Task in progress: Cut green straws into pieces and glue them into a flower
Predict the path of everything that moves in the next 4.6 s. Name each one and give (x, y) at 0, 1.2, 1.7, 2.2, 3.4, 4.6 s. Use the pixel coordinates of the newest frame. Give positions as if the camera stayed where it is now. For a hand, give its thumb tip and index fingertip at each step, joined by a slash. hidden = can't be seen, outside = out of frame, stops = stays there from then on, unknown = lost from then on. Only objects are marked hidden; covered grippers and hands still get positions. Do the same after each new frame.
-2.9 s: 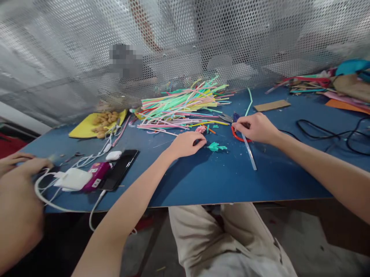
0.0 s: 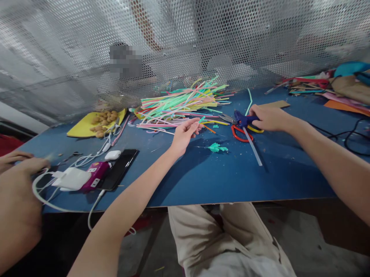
red and yellow scissors: (237, 127) (241, 125) (244, 109) (230, 136) (226, 138) (227, 139)
short green pipe cleaner piece: (201, 122) (203, 122) (179, 110) (197, 117) (207, 124) (210, 127)
left hand: (199, 123)/(200, 120) (202, 127)/(206, 132) (179, 113)/(186, 120) (195, 122)/(200, 129) (207, 128)/(209, 135) (207, 134)/(208, 138)

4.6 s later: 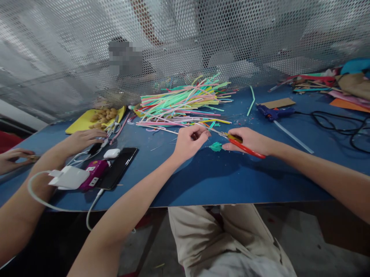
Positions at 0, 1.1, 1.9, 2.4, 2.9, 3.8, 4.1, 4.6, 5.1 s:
red and yellow scissors: (232, 139) (234, 147) (234, 144) (239, 131) (235, 119) (237, 119) (236, 120) (234, 121) (234, 124)
short green pipe cleaner piece: (212, 125) (210, 142) (211, 138) (202, 120) (219, 135) (223, 130) (222, 131) (221, 133) (218, 131)
left hand: (209, 133)/(210, 138) (215, 156)/(219, 139) (215, 149)/(217, 135) (206, 133)/(203, 115) (223, 142)/(222, 132) (213, 129)/(211, 128) (218, 132)/(217, 131) (221, 136)/(221, 133) (216, 130)/(215, 129)
right hand: (222, 151)/(236, 145) (234, 156)/(237, 151) (235, 153)/(240, 150) (233, 144)/(242, 136) (223, 134)/(230, 133) (223, 135)/(233, 130) (223, 138)/(231, 130) (222, 140)/(230, 132) (224, 140)/(231, 135)

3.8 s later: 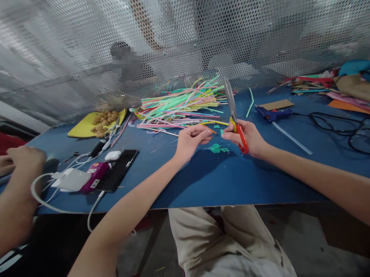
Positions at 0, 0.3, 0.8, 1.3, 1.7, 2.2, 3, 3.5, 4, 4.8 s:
red and yellow scissors: (235, 121) (234, 122) (233, 123) (232, 126) (235, 129) (234, 136) (234, 138) (231, 133) (240, 113) (239, 124)
short green pipe cleaner piece: (222, 132) (221, 133) (220, 135) (217, 132) (214, 131) (210, 128) (213, 132) hidden hidden hidden
left hand: (212, 131)/(210, 130) (217, 134)/(216, 133) (220, 138)/(220, 135) (215, 132)/(214, 131) (209, 128)/(208, 129) (209, 128)/(210, 130) (212, 131)/(212, 134) (211, 131)/(211, 131) (210, 129)/(211, 133) (211, 131)/(211, 134)
right hand: (221, 137)/(231, 132) (221, 140)/(229, 132) (221, 142)/(229, 133) (222, 142)/(230, 136) (228, 142)/(237, 136) (225, 148)/(237, 141) (224, 152)/(238, 145) (221, 144)/(240, 143) (234, 125)/(241, 121) (238, 127)/(244, 124)

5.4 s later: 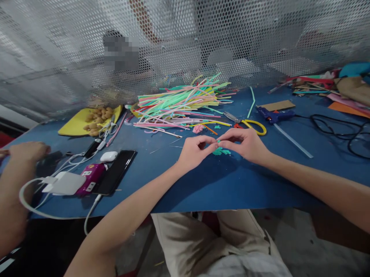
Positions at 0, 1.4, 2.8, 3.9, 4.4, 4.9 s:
green leafy sprig on a wire: (221, 152) (222, 149) (226, 145) (218, 139) (210, 137) (208, 145)
short green pipe cleaner piece: (218, 142) (226, 139) (227, 134) (229, 132) hidden hidden
left hand: (220, 145)/(216, 147) (214, 153)/(211, 152) (215, 146)/(214, 146) (206, 140)/(205, 141) (197, 141)/(197, 141) (184, 131)/(187, 130)
right hand: (219, 145)/(217, 144) (229, 139)/(227, 139) (232, 134)/(227, 134) (233, 132)/(231, 133) (225, 149)/(225, 151) (223, 149)/(225, 149)

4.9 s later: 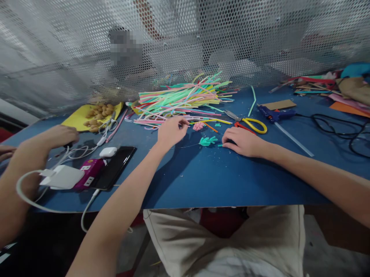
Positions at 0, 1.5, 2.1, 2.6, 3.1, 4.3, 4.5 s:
long green pipe cleaner: hidden hidden hidden (151, 84) (184, 113) (269, 104) (265, 96)
left hand: (184, 127)/(187, 126) (176, 125)/(179, 124) (177, 126)/(178, 125) (155, 92)/(160, 93) (215, 129)/(212, 128) (220, 135)/(217, 141) (221, 138)/(218, 144)
right hand: (223, 146)/(224, 147) (261, 99)/(260, 88) (279, 140)/(273, 131) (249, 121)/(246, 121) (229, 138)/(228, 144) (224, 141)/(224, 140) (223, 143)/(222, 140)

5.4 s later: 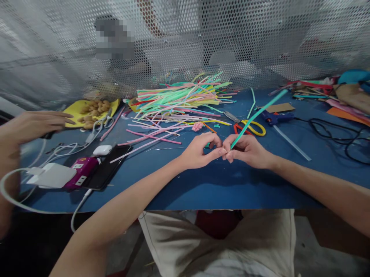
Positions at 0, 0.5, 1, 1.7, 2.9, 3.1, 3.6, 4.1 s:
long green pipe cleaner: (257, 114) (267, 125) (261, 129) (280, 130) (270, 145) stops
left hand: (226, 150)/(218, 151) (210, 138)/(209, 139) (221, 145)/(219, 142) (208, 139)/(207, 140) (198, 144)/(202, 144) (200, 144)/(201, 144) (202, 140)/(203, 143) (200, 137)/(202, 140)
right hand: (225, 156)/(227, 154) (227, 142)/(224, 141) (221, 148)/(220, 149) (228, 136)/(226, 137) (217, 141)/(216, 141) stops

